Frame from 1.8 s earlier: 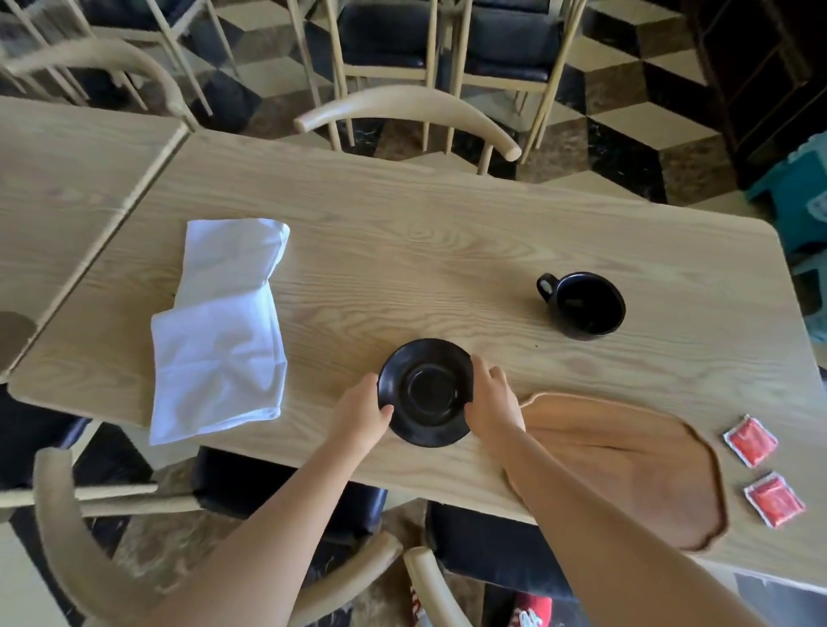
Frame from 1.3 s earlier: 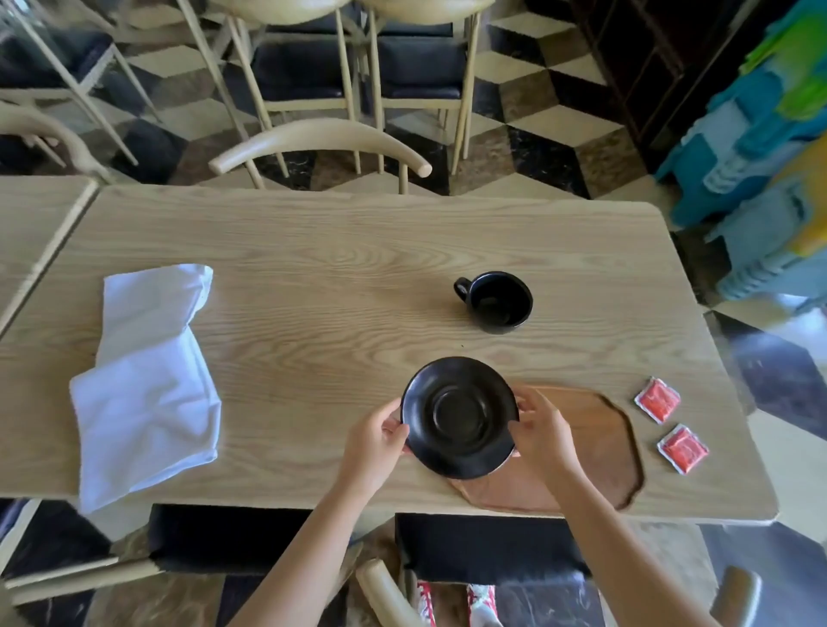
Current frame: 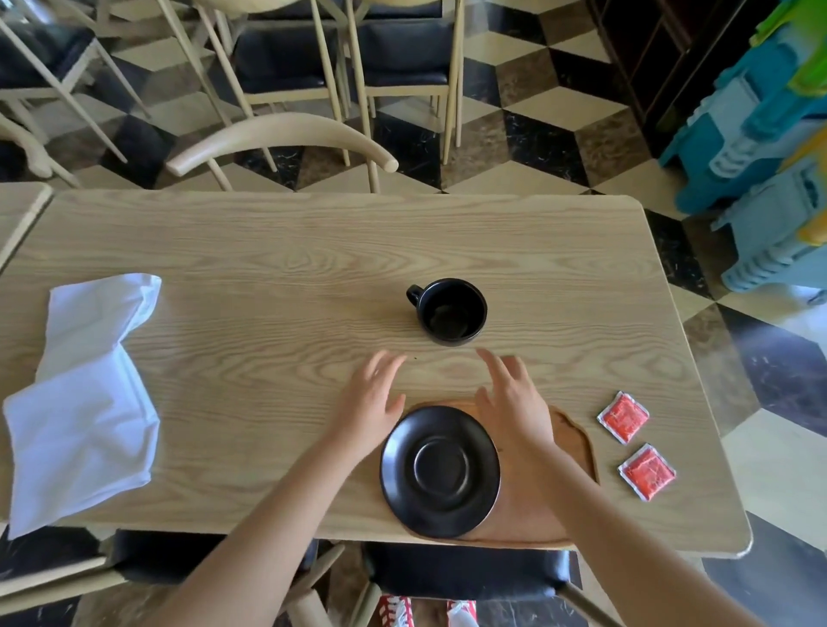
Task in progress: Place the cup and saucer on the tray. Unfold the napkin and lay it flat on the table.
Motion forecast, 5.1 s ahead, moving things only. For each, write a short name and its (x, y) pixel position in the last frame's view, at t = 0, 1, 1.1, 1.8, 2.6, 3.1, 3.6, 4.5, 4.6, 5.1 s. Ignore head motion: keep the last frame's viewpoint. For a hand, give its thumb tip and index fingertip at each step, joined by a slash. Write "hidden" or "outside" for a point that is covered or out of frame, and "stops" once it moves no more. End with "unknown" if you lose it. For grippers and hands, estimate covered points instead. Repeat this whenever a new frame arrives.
black cup: (451, 312) (448, 333) (448, 334) (445, 460) stops
left hand: (400, 395)/(405, 355) (419, 345)/(406, 317) (418, 349)/(408, 317) (402, 473)/(398, 438) (399, 474)/(395, 442) (371, 467)/(362, 430) (81, 605)/outside outside outside (103, 478)/(117, 459)
right hand: (483, 389)/(478, 346) (475, 346)/(476, 314) (477, 347)/(476, 311) (474, 472)/(475, 435) (474, 472)/(473, 439) (445, 446)/(447, 425) (168, 553)/(171, 509) (63, 535)/(66, 491) (90, 510)/(90, 470) (139, 464)/(138, 464)

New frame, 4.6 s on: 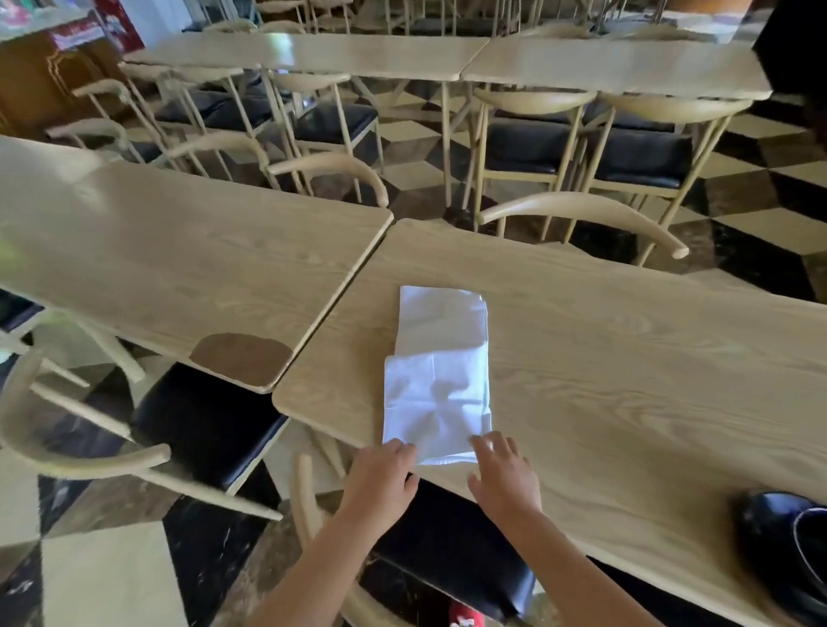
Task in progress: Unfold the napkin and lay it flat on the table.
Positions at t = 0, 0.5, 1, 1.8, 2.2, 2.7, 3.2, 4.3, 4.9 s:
white cloth napkin: (439, 375) (439, 370) (452, 342) (492, 320) (534, 209) (476, 290) (466, 362) stops
left hand: (414, 462)/(413, 453) (456, 445)/(459, 433) (440, 306)/(436, 319) (383, 219)/(364, 214) (422, 61)/(424, 67) (368, 307)/(374, 313) (356, 412)/(355, 419) (394, 371)/(383, 343) (450, 334)/(450, 309)
right hand: (477, 467)/(471, 434) (483, 444)/(474, 443) (494, 332)/(485, 316) (593, 173)/(602, 159) (732, 15)/(726, 22) (572, 348)/(569, 360) (525, 515)/(518, 502) (502, 425)/(533, 417) (523, 357)/(542, 336)

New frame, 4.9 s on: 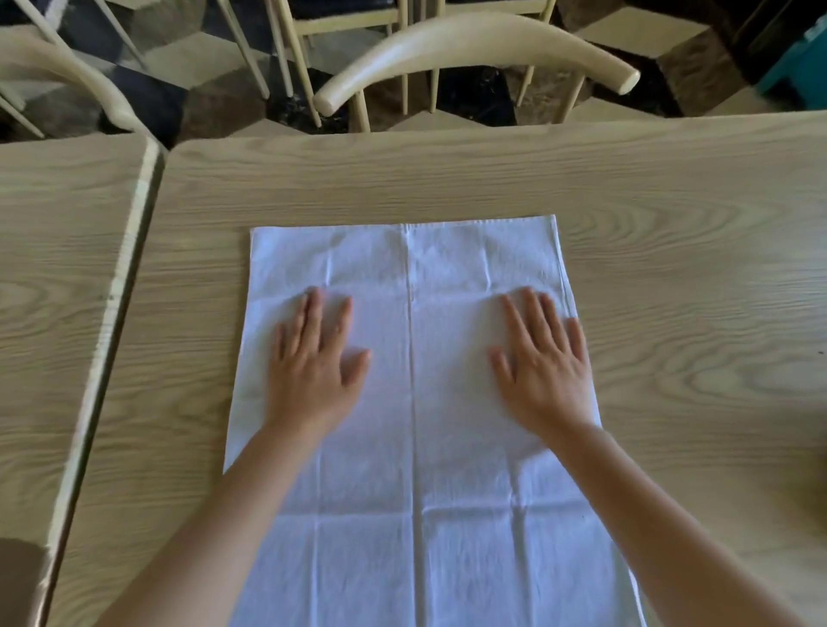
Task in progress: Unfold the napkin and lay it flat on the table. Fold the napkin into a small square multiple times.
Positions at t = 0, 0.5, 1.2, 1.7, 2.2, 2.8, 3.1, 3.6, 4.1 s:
white cloth napkin: (413, 433) (413, 433) (413, 433) (413, 433) (409, 452) (412, 561) (405, 492) (405, 479) (409, 467)
left hand: (361, 354)/(342, 302) (397, 293)/(391, 237) (326, 480)/(330, 408) outside/(299, 588) outside (200, 577)/(211, 599) (220, 434)/(231, 434) (232, 401)/(230, 411) (243, 379)/(245, 380)
right hand: (497, 347)/(511, 297) (450, 269)/(454, 225) (501, 468)/(498, 398) outside/(520, 589) outside/(554, 622) (589, 568)/(588, 589) (498, 391)/(496, 386) (498, 370)/(502, 366) (507, 357)/(508, 349)

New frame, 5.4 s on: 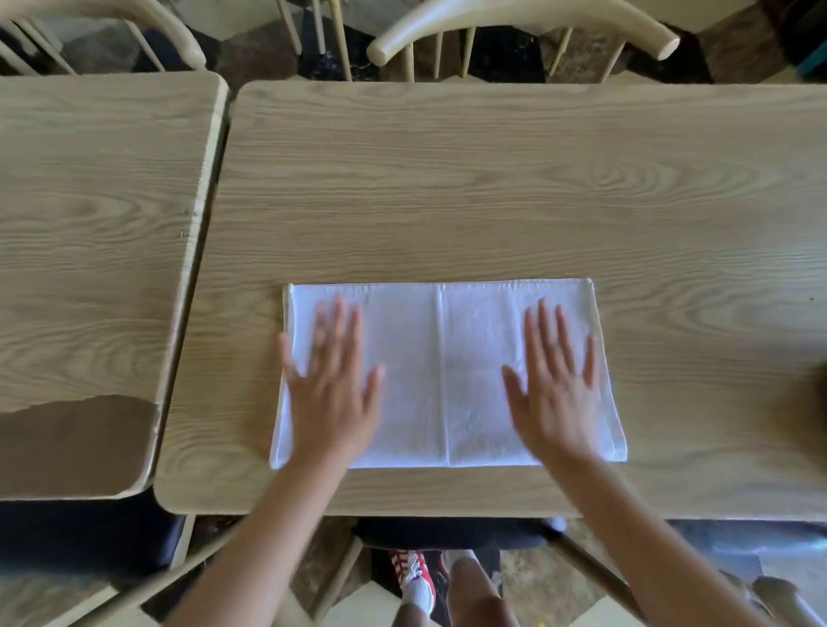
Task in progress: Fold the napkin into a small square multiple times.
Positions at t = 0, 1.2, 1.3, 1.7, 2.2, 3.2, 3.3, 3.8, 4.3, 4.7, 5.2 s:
white cloth napkin: (445, 372) (445, 372) (445, 372) (442, 387) (414, 405) (365, 401) (365, 398) (365, 403) (482, 410) (472, 411) (486, 413)
left hand: (376, 360)/(352, 305) (492, 434)/(471, 375) (488, 437)/(471, 380) (486, 450)/(471, 395) (495, 331)/(485, 346) (290, 377)/(290, 373) (288, 379)/(286, 380) (287, 378)/(289, 377) (404, 388)/(398, 395) (463, 365)/(460, 322) (438, 376)/(417, 316)
right hand: (508, 363)/(534, 310) (582, 431)/(624, 394) (588, 433)/(632, 394) (607, 408)/(599, 410) (486, 405)/(485, 409) (308, 444)/(302, 445) (355, 424)/(351, 407) (443, 366)/(433, 377) (557, 374)/(556, 378) (477, 364)/(484, 319) (539, 384)/(557, 329)

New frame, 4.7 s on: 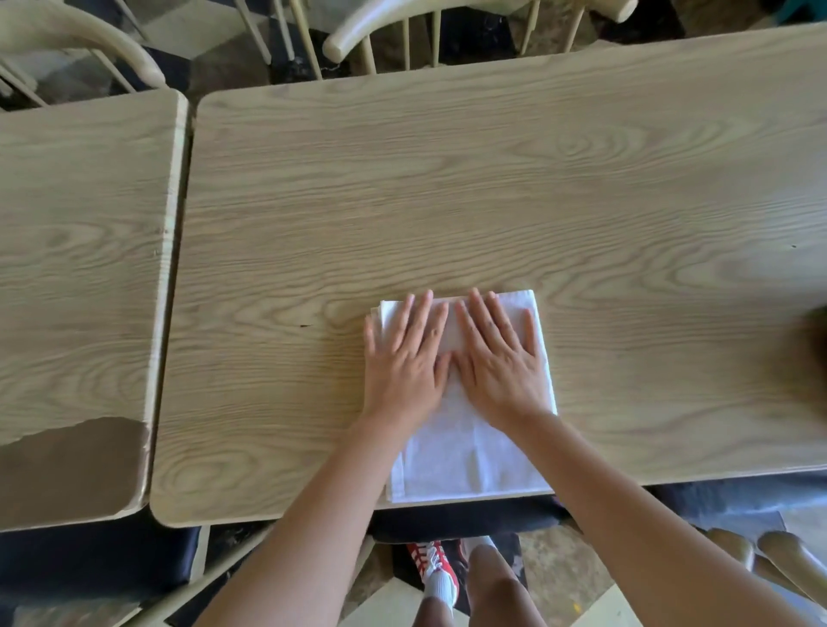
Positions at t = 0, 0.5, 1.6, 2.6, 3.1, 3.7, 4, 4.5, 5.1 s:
white cloth napkin: (460, 396) (472, 396) (470, 406) (464, 352) (463, 350) (462, 349) (454, 350) (462, 363) (454, 371)
left hand: (445, 351)/(439, 309) (419, 364)/(393, 307) (385, 479)/(418, 432) (389, 365)/(385, 382) (393, 349)/(360, 305) (444, 356)/(433, 307) (403, 353)/(400, 309) (450, 302)/(481, 274) (495, 351)/(512, 300)
right hand: (459, 349)/(463, 303) (522, 361)/(535, 305) (556, 467)/(528, 420) (543, 359)/(546, 378) (541, 345)/(558, 327) (486, 358)/(488, 303) (503, 355)/(512, 301) (488, 466)/(511, 411) (497, 476)/(479, 433)

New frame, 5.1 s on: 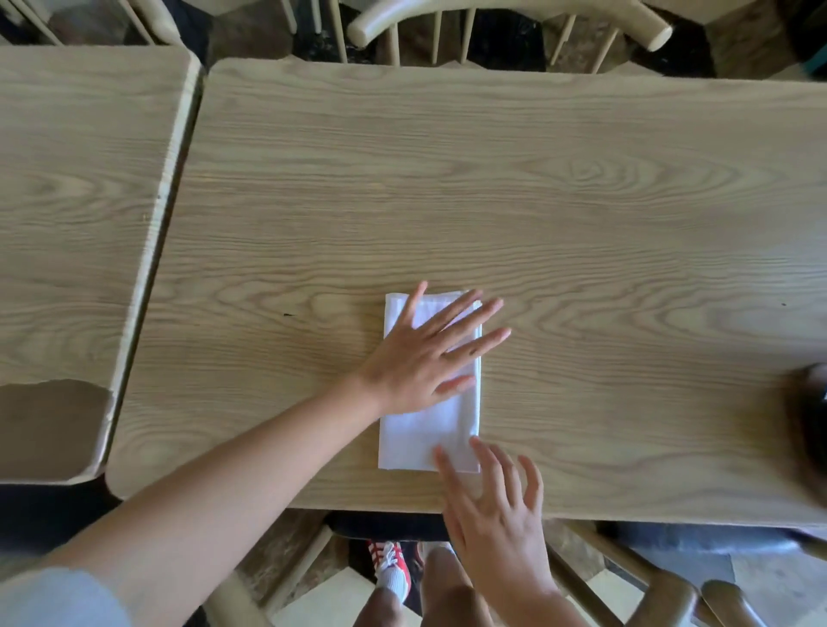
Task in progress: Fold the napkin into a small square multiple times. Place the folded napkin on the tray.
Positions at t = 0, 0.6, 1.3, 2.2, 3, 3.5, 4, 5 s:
white cloth napkin: (432, 381) (428, 379) (433, 348) (425, 344) (428, 342) (426, 352) (420, 351) hidden
left hand: (475, 367)/(499, 319) (387, 482)/(402, 410) (379, 372)/(378, 379) (426, 357)/(420, 301) (394, 348)/(372, 324) (399, 335)/(405, 337) (358, 307)/(373, 314) unknown
right hand: (459, 492)/(447, 446) (468, 435)/(464, 444) (465, 393)/(475, 387) (435, 347)/(444, 298) (457, 363)/(453, 322) (457, 363)/(460, 325) (465, 342)/(453, 352) unknown

